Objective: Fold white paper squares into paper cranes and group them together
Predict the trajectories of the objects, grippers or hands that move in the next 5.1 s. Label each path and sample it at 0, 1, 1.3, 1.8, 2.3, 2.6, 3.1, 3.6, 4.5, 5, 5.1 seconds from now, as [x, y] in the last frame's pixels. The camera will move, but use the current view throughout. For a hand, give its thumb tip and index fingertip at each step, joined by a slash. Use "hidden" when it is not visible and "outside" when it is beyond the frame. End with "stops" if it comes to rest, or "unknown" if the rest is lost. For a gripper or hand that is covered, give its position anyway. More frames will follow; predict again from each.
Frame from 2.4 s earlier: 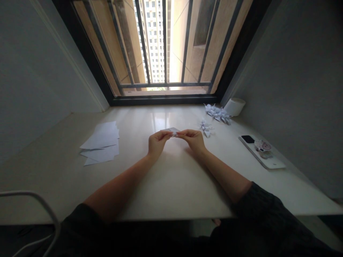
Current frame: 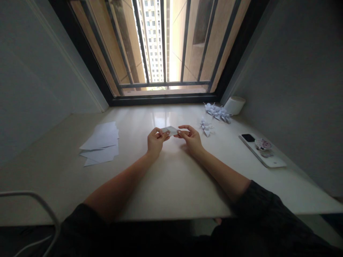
left hand: [170, 132]/[162, 136] [174, 137]/[173, 131] [173, 136]/[172, 131] [173, 136]/[173, 134] [173, 135]/[172, 133] [171, 134]/[170, 132] [171, 134]/[170, 131] [171, 133]/[170, 131] [169, 131]/[159, 136] [166, 133]/[166, 131] [166, 134]/[167, 132]
right hand: [178, 131]/[179, 128] [177, 135]/[176, 130] [176, 136]/[175, 129] [176, 137]/[176, 133] [176, 136]/[176, 133] [176, 136]/[176, 132] [175, 136]/[175, 132] [176, 135]/[177, 132] [178, 133]/[182, 133] [173, 141]/[177, 136] [174, 139]/[178, 134]

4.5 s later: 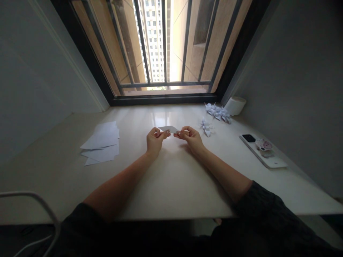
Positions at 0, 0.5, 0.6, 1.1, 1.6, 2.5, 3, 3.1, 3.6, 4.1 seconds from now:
partly folded white paper crane: [170, 129] [169, 132] [170, 134] [173, 131] [176, 130] [175, 133] [176, 131] stops
left hand: [170, 131]/[159, 136] [166, 133]/[167, 131] [166, 134]/[168, 131] [170, 135]/[167, 125] [171, 136]/[173, 141] [174, 135]/[174, 132] [173, 134]/[172, 129] [173, 134]/[172, 128] [173, 134]/[173, 132] [171, 133]/[169, 127]
right hand: [179, 132]/[182, 133] [173, 141]/[178, 136] [175, 139]/[178, 133] [175, 138]/[174, 133] [175, 137]/[175, 132] [177, 135]/[177, 133] stops

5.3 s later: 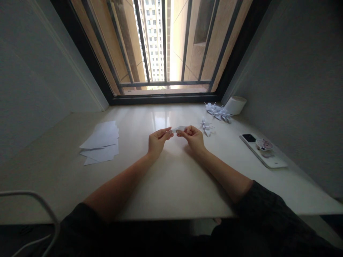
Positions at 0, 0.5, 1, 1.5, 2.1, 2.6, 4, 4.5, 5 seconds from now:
partly folded white paper crane: [178, 129] [178, 130] [181, 128] [181, 129] [178, 137] [172, 131] stops
left hand: [172, 131]/[171, 127] [174, 134]/[174, 134] [172, 133]/[176, 134] [176, 137]/[180, 133] [177, 137]/[177, 137] [176, 136]/[174, 131] [175, 134]/[175, 134] stops
right hand: [179, 132]/[187, 135] [178, 133]/[188, 136] [180, 130]/[190, 134] [184, 128]/[190, 131] [179, 133]/[176, 128] [178, 133]/[176, 131] stops

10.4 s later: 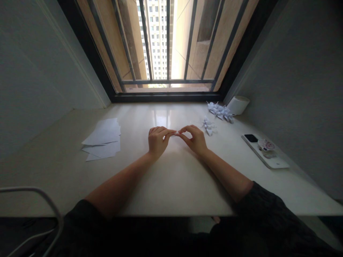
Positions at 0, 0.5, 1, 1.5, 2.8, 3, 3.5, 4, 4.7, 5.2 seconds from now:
right hand: [178, 135]/[179, 134] [178, 133]/[181, 131] [178, 134]/[177, 129] [179, 132]/[179, 130] [175, 135]/[176, 136] [176, 134]/[175, 132] [175, 139]/[172, 131] [175, 140]/[172, 133] [178, 140]/[174, 134] [176, 141]/[174, 139]

